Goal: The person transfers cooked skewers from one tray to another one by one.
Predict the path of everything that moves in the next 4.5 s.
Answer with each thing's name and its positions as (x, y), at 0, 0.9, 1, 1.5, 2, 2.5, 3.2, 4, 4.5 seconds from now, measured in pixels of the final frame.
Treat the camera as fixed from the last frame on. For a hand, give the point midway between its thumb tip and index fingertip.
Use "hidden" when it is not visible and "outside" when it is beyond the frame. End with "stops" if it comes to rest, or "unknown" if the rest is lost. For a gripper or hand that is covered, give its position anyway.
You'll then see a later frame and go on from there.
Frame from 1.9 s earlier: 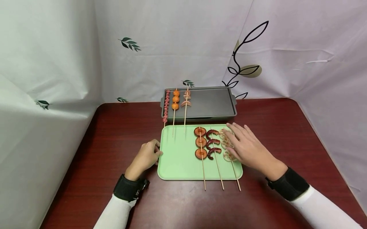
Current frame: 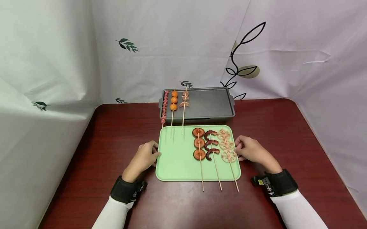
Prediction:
left hand: (160, 151) (153, 132) (154, 128) (169, 117) (181, 117) (184, 123) (186, 125) (185, 126) (187, 133)

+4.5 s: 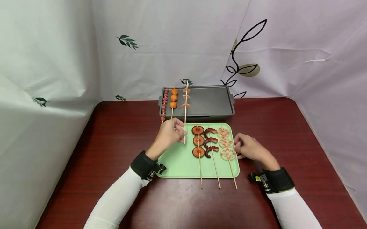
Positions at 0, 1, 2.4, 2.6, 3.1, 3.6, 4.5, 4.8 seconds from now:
shrimp skewer: (186, 106) (188, 124) (186, 143) stops
left hand: (186, 131) (188, 152) (187, 171) (188, 170) (190, 170) (189, 168) (173, 137) (166, 128)

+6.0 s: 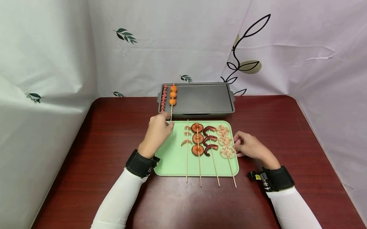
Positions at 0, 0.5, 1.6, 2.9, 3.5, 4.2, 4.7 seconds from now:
orange meatball skewer: (173, 102) (173, 102) (175, 102) (178, 114) (178, 125) (177, 137) (176, 141)
left hand: (173, 119) (174, 120) (176, 120) (178, 139) (178, 152) (177, 165) (175, 168)

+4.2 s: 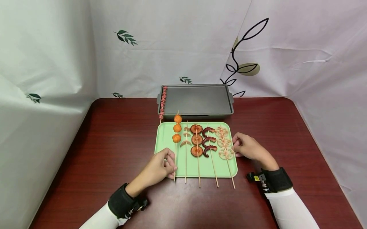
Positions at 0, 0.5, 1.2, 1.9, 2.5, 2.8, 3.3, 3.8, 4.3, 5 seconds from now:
orange meatball skewer: (177, 138) (175, 142) (175, 146) stops
left hand: (176, 166) (174, 169) (174, 171) (177, 170) (174, 157) (167, 145) (154, 129) (154, 122) (159, 124) (162, 125)

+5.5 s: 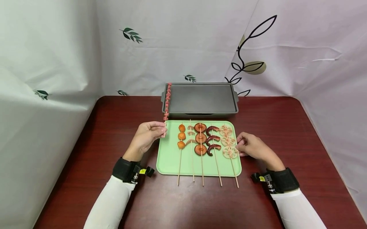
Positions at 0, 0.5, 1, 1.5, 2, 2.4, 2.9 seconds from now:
red meat skewer: (167, 104) (169, 108) (170, 115) (169, 125) (170, 135) (168, 141) (166, 143)
left hand: (166, 128) (166, 138) (166, 148) (164, 160) (164, 171) (163, 176) (162, 175)

